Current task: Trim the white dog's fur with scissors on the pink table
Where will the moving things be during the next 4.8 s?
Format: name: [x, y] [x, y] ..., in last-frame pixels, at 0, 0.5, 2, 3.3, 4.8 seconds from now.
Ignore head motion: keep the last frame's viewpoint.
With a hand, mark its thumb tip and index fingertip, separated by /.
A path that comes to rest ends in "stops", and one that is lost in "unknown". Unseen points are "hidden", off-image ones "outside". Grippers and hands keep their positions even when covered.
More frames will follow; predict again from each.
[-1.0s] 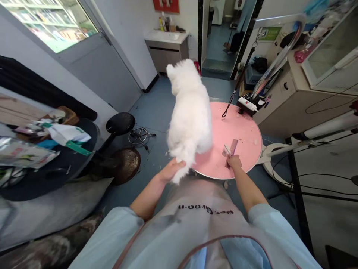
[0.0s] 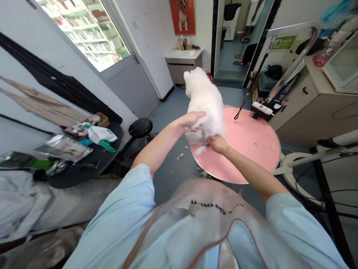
fluffy white dog: [205, 105] [201, 104] [188, 94] [189, 98] [192, 99]
grooming scissors: [206, 145] [243, 170] [193, 143] [195, 140] [208, 144]
purple metal comb: [240, 153] [244, 163] [240, 170] stops
left hand: [206, 115]/[202, 120] [210, 115]/[206, 118] [219, 120]/[212, 113] [217, 110]/[214, 104] [211, 109]/[209, 102]
right hand: [209, 149]/[208, 150] [246, 177]/[247, 178] [188, 141]/[194, 141] [189, 140]/[195, 139] [196, 149]/[201, 148]

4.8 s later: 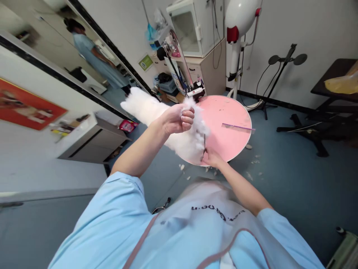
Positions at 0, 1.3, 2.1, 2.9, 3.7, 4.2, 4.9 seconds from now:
fluffy white dog: [168, 126] [170, 125] [175, 126] [181, 120] [178, 117] stops
grooming scissors: [205, 145] [204, 152] [200, 153] [203, 154] [206, 145] [210, 147] [210, 138]
left hand: [191, 112]/[184, 111] [195, 112]/[188, 110] [192, 114]/[185, 111] [188, 115]/[182, 114] [185, 116]/[181, 115] [180, 117]/[177, 116] [180, 119]/[179, 118]
right hand: [206, 159]/[205, 153] [203, 164]/[205, 157] [201, 160]/[200, 152] [202, 158]/[201, 152] [209, 152]/[207, 147] [208, 151]/[207, 146] [211, 146]/[209, 141]

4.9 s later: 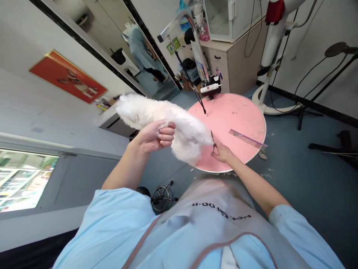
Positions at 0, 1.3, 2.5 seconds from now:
fluffy white dog: [169, 123] [180, 122] [177, 115]
grooming scissors: [213, 142] [213, 155] [218, 135]
purple metal comb: [247, 139] [247, 139] [210, 126]
left hand: [172, 125]/[168, 126] [173, 124]/[171, 123] [174, 130]/[176, 142]
right hand: [212, 150]/[211, 144] [210, 157]/[209, 153] [225, 133]/[223, 133]

